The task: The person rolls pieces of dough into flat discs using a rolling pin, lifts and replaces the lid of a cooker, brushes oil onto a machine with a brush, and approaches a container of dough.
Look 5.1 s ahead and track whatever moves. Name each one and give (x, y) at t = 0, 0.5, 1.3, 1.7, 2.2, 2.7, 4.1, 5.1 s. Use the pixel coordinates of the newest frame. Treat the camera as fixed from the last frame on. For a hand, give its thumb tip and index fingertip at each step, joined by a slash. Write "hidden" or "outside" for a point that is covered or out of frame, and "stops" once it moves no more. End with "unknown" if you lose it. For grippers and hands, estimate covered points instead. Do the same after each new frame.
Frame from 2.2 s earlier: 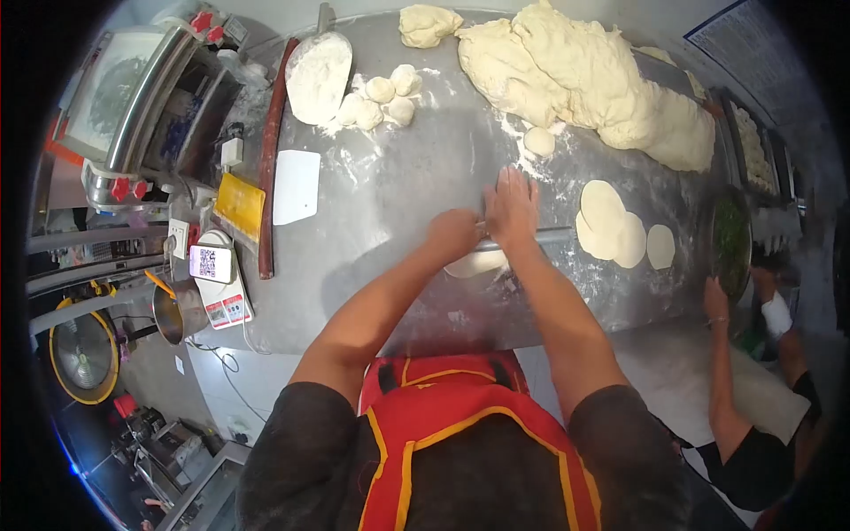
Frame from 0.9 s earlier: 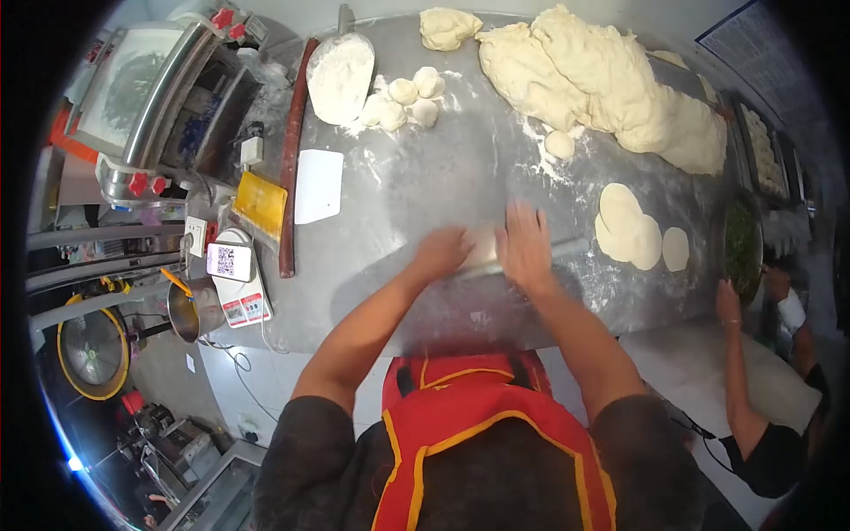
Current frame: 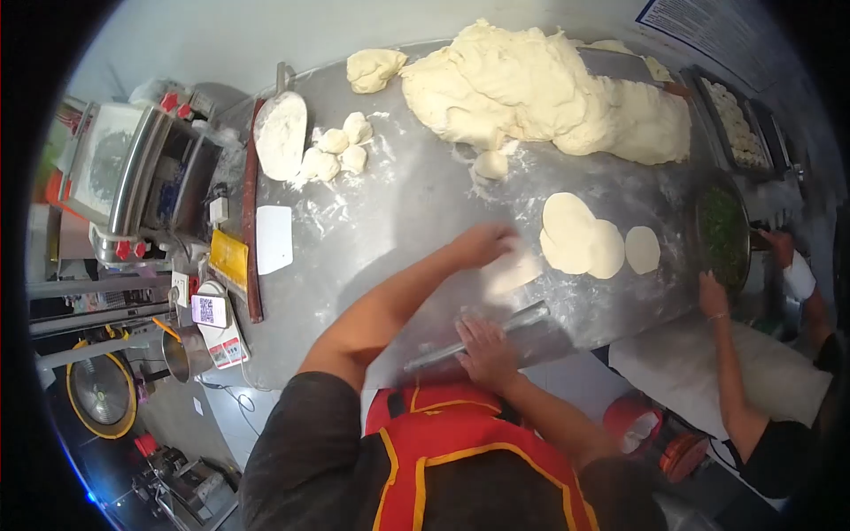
grey metal rolling pin: (478, 339) (481, 335) (474, 335) (452, 317) (429, 256) (436, 286) (464, 306) (452, 285)
small piece of dough: (511, 271) (566, 246) stops
small piece of dough: (491, 165) hidden hidden (419, 286) (407, 261) (407, 261) (439, 296) (427, 292)
left hand: (508, 248)/(512, 235) (452, 255)/(456, 242) (439, 238)/(429, 209) (416, 290)/(407, 267) (398, 223)/(377, 196) (402, 289)/(383, 261) (439, 288)/(439, 273) (432, 272)/(427, 273)
right hand: (460, 354)/(460, 324) (460, 352)/(459, 326) (458, 354)/(456, 325) (468, 325)/(466, 308) (450, 228)/(459, 197) (452, 295)/(455, 265) (454, 264)/(460, 244) (430, 247)/(442, 221)

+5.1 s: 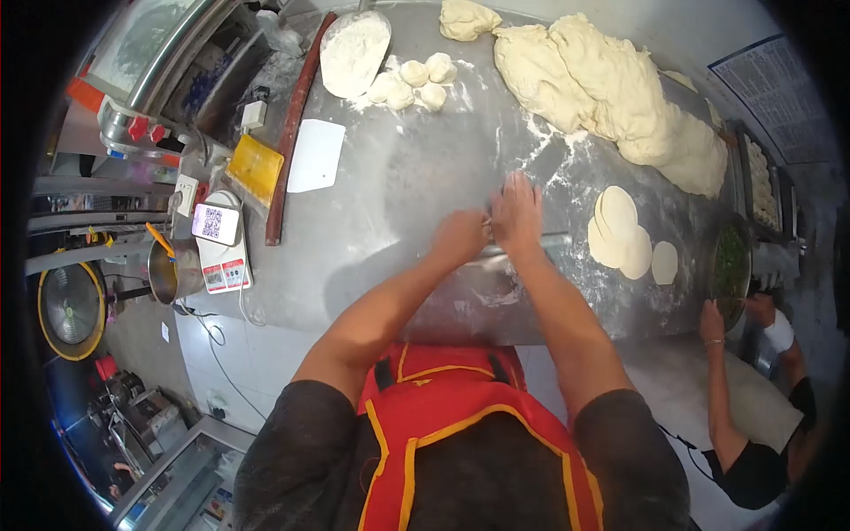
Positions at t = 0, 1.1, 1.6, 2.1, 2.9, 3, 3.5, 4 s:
grey metal rolling pin: (505, 248) (500, 254) (499, 255) (496, 267) (494, 244) (492, 254) (491, 258) (502, 301)
small piece of dough: (486, 248) (471, 247) (465, 253) (456, 251) (462, 246) (459, 251) (456, 250) (612, 217)
left hand: (490, 230)/(481, 230) (480, 230)/(469, 229) (470, 228)/(464, 222) (468, 233)/(460, 225) (465, 232)/(458, 228) (464, 235)/(458, 229) (464, 239)/(450, 235) (541, 152)/(533, 129)
right hand: (493, 204)/(510, 183) (484, 220)/(498, 197) (481, 225)/(495, 201) (486, 249)/(499, 222) (475, 207)/(490, 183) (473, 219)/(488, 194) (474, 225)/(489, 198) (489, 317)/(498, 288)

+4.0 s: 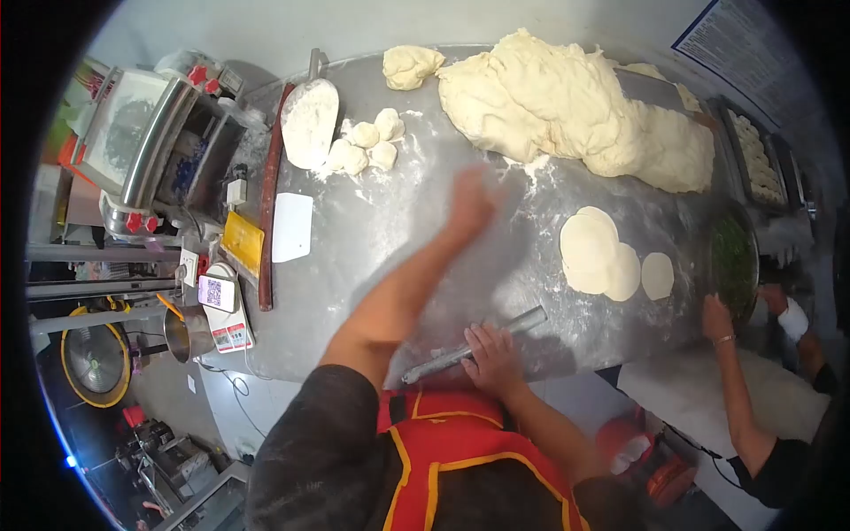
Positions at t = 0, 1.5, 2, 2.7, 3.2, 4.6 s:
grey metal rolling pin: (475, 345) (473, 350) (455, 318) (464, 312) (481, 347) (470, 330)
small piece of dough: (382, 155) (431, 250) (426, 295) (426, 295) (439, 304) (426, 312)
left hand: (495, 190)/(484, 168) (434, 238)/(429, 214) (422, 322)/(409, 288) (427, 304)/(415, 274) (435, 292)/(438, 283) (431, 283)/(423, 281)
right hand: (465, 361)/(469, 334) (487, 356)/(485, 333) (481, 320)/(491, 291) (474, 326)/(480, 303) (482, 345)/(495, 320) (462, 319)/(468, 288)

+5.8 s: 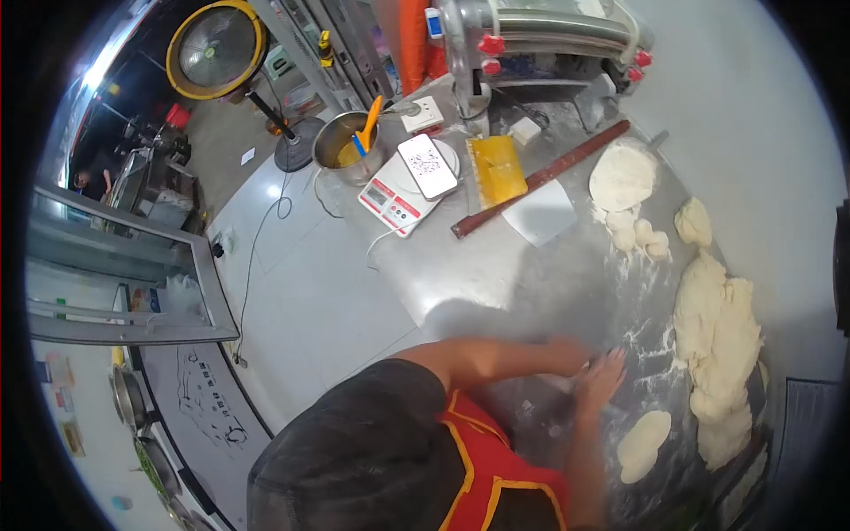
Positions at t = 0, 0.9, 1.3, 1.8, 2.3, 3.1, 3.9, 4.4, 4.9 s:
grey metal rolling pin: (574, 388) (550, 431) (559, 431) (559, 432) (555, 432) (553, 429) (553, 424) (552, 421) (565, 388)
small piece of dough: hidden (579, 412) (645, 418) stops
small piece of dough: (657, 244) (657, 244) (662, 246) hidden hidden hidden (674, 289) (660, 334) (635, 393)
left hand: (577, 369)/(576, 363) (596, 410)/(602, 404) (654, 260)/(663, 244) (662, 370)/(678, 358) (603, 379)/(617, 361) (597, 344)/(595, 341) (642, 281)/(649, 271) (587, 373)/(606, 350) (549, 379)/(566, 354)
right hand: (594, 361)/(612, 349) (530, 433)/(558, 419) (536, 430)/(561, 419) (537, 432)/(561, 422) (533, 431)/(558, 421) (557, 442)/(574, 428) (550, 434)/(571, 424) (553, 432)/(570, 421) (572, 404)/(599, 394)

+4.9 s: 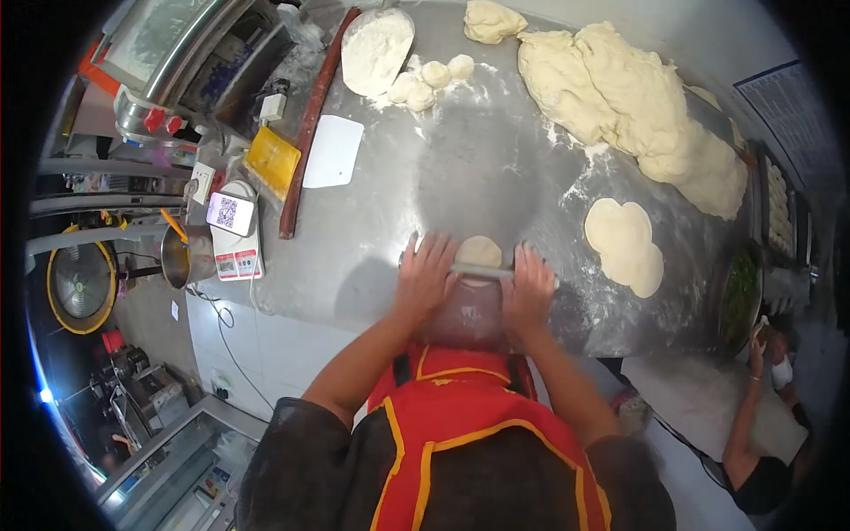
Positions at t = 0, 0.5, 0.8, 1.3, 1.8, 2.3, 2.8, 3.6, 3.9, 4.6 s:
grey metal rolling pin: (481, 271) (483, 231) (479, 226) (534, 254) (499, 317) (506, 309) (514, 278) (508, 251) (495, 307) (502, 259)
small piece of dough: (478, 259) (478, 259) (478, 259) (478, 259) (495, 246) (502, 211) (496, 262) (483, 256) (465, 261) (461, 266)
left hand: (458, 276)/(452, 242) (471, 205)/(465, 170) (469, 230)/(469, 204) (459, 273)/(462, 259) (492, 223)/(487, 208) (494, 219)/(500, 188) (494, 241)/(489, 233) (485, 241)/(478, 237) (461, 244)/(456, 239) (481, 242)/(474, 237)
right hand: (503, 279)/(520, 249) (511, 220)/(520, 191) (521, 253)/(525, 234) (566, 300)/(574, 283) (540, 329)/(540, 313) (517, 319)/(529, 294) (513, 249)/(533, 226) (507, 222)/(524, 197) (497, 299)/(513, 275) (492, 212)/(512, 188)

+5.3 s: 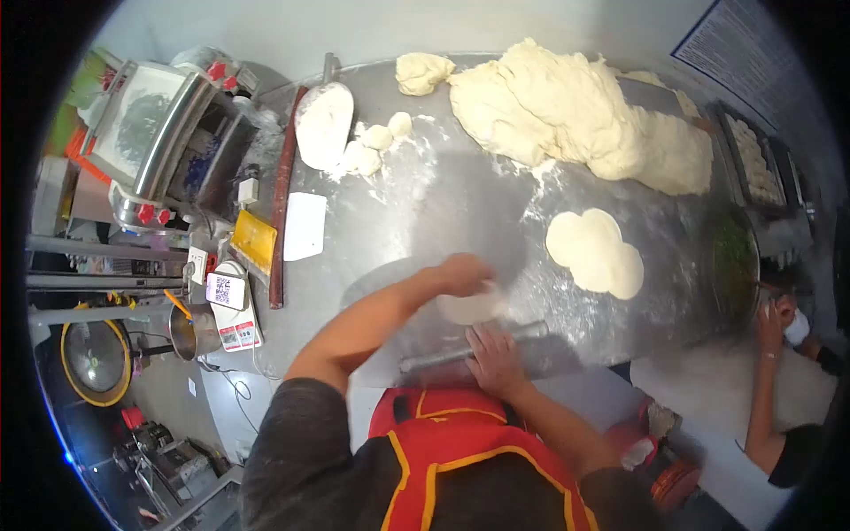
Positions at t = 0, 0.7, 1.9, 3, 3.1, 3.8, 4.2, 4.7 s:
grey metal rolling pin: (474, 349) (476, 345) (470, 350) (454, 307) (451, 312) (498, 364) (494, 334) (485, 331)
small piece of dough: (470, 301) (565, 254) stops
small piece of dough: (400, 125) hidden (427, 291) (446, 299) (446, 299) (497, 301) (467, 318) (454, 317)
left hand: (487, 291)/(486, 283) (426, 190)/(431, 173) (415, 264)/(409, 255) (421, 294)/(406, 267) (430, 301)/(418, 277) (483, 287)/(489, 277) (452, 313)/(448, 305) (442, 315)/(438, 314)
right hand: (470, 362)/(472, 333) (472, 358)/(468, 333) (493, 356)/(490, 335) (474, 308)/(475, 280) (479, 325)/(479, 300) (536, 368)/(531, 354) (480, 323)/(491, 295) (471, 323)/(480, 294)

